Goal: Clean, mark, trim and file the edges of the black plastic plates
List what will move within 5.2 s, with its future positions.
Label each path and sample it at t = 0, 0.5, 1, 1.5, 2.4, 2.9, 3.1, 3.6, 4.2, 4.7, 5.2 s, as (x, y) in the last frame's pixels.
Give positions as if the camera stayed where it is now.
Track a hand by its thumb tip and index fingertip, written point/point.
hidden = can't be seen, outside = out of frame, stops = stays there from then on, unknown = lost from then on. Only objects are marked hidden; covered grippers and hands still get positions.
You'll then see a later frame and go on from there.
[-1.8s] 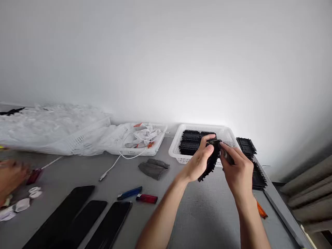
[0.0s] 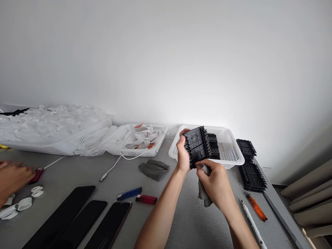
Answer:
black plastic plate: (197, 146) (206, 158) (203, 147) (197, 147) (208, 155) (187, 145) (190, 146) (203, 145) (206, 155) (194, 146) (192, 146)
gray wiping cloth: (204, 185) (215, 170) (202, 174) (206, 182) (212, 168) (203, 178) (212, 172) (220, 166) (225, 156) (214, 163) (229, 160)
left hand: (182, 135)/(188, 132) (199, 143)/(212, 141) (190, 136)/(201, 135) (181, 130)/(194, 132) (198, 137)/(210, 135) (172, 129)/(184, 128) (175, 129)/(186, 130) (200, 137)/(199, 134) (206, 140)/(207, 141) (193, 133)/(192, 135) (191, 133)/(191, 135)
right hand: (199, 167)/(193, 165) (213, 156)/(212, 150) (199, 162)/(196, 157) (199, 169)/(191, 168) (207, 164)/(202, 149) (199, 175)/(188, 167) (203, 164)/(198, 154) (217, 152)/(216, 147) (221, 152)/(217, 141) (212, 159)/(206, 147) (224, 152)/(220, 145)

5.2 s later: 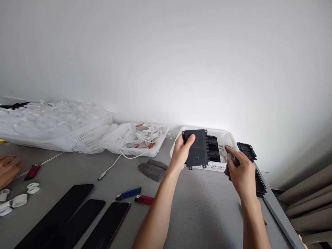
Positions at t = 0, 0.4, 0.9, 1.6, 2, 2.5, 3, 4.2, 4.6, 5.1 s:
black plastic plate: (196, 148) (199, 149) (204, 148) (214, 151) (213, 151) (216, 140) (221, 144) (224, 145) (220, 142) (215, 142)
gray wiping cloth: (231, 163) (218, 166) (229, 164) (214, 151) (224, 150) (228, 160) (241, 147) (220, 150) (240, 154) (225, 149)
left hand: (195, 135)/(194, 137) (198, 135)/(197, 137) (205, 142)/(201, 135) (216, 160)/(216, 145) (216, 151)/(210, 139) (213, 145)/(209, 137) (216, 148)/(216, 136) (219, 156)/(222, 140) (213, 151)/(216, 136) (207, 141)/(208, 137)
right hand: (227, 156)/(223, 148) (214, 161)/(209, 149) (229, 152)/(227, 146) (218, 159)/(212, 142) (227, 157)/(219, 141) (232, 150)/(234, 141) (238, 151)/(240, 139) (222, 155)/(216, 145) (237, 151)/(233, 144) (227, 153)/(221, 148)

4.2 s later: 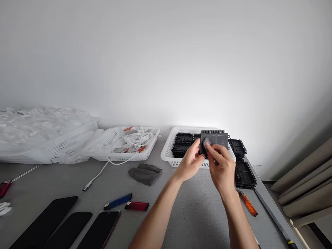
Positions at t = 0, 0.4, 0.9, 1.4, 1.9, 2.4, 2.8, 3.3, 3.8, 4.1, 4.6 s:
black plastic plate: (214, 142) (209, 140) (205, 140) (200, 138) (195, 136) (196, 137) (195, 137) (197, 133) (217, 148) (218, 149) (216, 153)
gray wiping cloth: (210, 147) (230, 150) (215, 147) (220, 149) (201, 155) (226, 147) (205, 153) (220, 159) (226, 163) (230, 164) (231, 152)
left hand: (209, 154)/(211, 138) (202, 149)/(205, 135) (196, 140)/(198, 136) (195, 140)/(193, 137) (192, 139)/(189, 132) (192, 139)/(190, 134) (192, 139)/(189, 134) (198, 142)/(193, 141) (206, 157)/(218, 162) (206, 152)/(210, 143) (202, 147)/(208, 143)
right hand: (212, 153)/(205, 144) (226, 148)/(223, 141) (217, 151)/(211, 146) (219, 149)/(216, 139) (202, 158)/(193, 150) (223, 149)/(218, 139) (203, 156)/(197, 146) (222, 147)/(219, 141) (231, 143)/(226, 141) (229, 145)/(228, 142) (226, 146)/(227, 139)

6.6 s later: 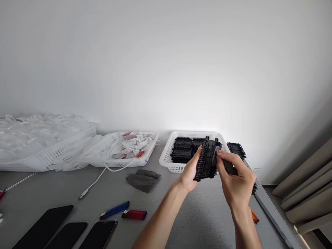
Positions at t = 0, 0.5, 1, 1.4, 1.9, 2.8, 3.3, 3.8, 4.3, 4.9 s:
black plastic plate: (207, 159) (204, 158) (193, 150) (197, 153) (189, 149) (189, 148) (209, 166) (205, 159) (207, 167) (206, 165)
gray wiping cloth: (227, 165) (212, 167) (199, 172) (211, 165) (197, 174) (201, 176) (225, 166) (215, 167) (223, 163) (230, 162)
left hand: (201, 147)/(213, 146) (197, 145)/(208, 148) (186, 140)/(196, 144) (189, 142)/(202, 145) (181, 139)/(192, 141) (178, 140)/(192, 142) (205, 155)/(214, 149) (198, 147)/(205, 143) (205, 154)/(214, 152) (205, 153)/(214, 151)
right hand: (219, 160)/(216, 156) (206, 163)/(203, 160) (201, 173)/(195, 173) (207, 163)/(205, 158) (198, 172)/(190, 167) (199, 172)/(197, 169) (217, 160)/(217, 158) (210, 165)/(207, 162) (219, 158)/(216, 159) (221, 158)/(221, 159)

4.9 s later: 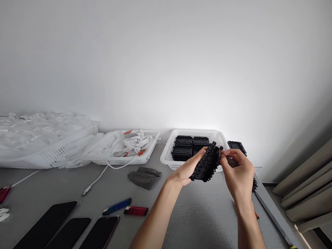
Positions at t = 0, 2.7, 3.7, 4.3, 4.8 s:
black plastic plate: (207, 163) (211, 154) (210, 153) (208, 143) (209, 145)
gray wiping cloth: (231, 160) (226, 178) (225, 176) (225, 165) (227, 162)
right hand: (222, 156)/(222, 157) (221, 151)/(217, 152) (219, 149)/(215, 151) (219, 148)/(219, 142) (222, 148)/(221, 142)

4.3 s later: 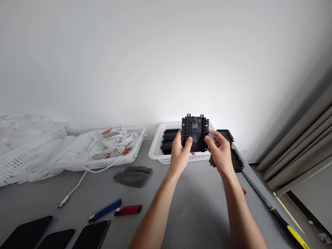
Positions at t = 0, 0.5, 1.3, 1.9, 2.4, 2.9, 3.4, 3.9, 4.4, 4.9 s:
black plastic plate: (195, 133) (196, 135) (195, 132) (195, 138) (200, 141) (195, 135) (197, 139) (206, 144) (205, 144) (195, 139)
gray wiping cloth: (213, 152) (214, 149) (212, 148) (212, 142) (217, 140) (199, 149) (212, 143) (221, 143) (224, 140) (206, 146)
left hand: (195, 137)/(192, 130) (193, 136)/(195, 132) (191, 137)/(182, 122) (192, 134)/(192, 129) (194, 137)/(196, 132) (184, 137)/(192, 135) (183, 142)/(193, 131) (205, 146)/(205, 144) (199, 144)/(204, 145) (178, 138)/(187, 132)
right hand: (206, 137)/(206, 131) (208, 136)/(208, 131) (207, 137)/(209, 129) (202, 138)/(206, 130) (217, 138)/(219, 128) (194, 146)/(189, 146) (207, 139)/(202, 137) (217, 137)/(213, 135) (219, 136)/(215, 134) (201, 142)/(196, 137)

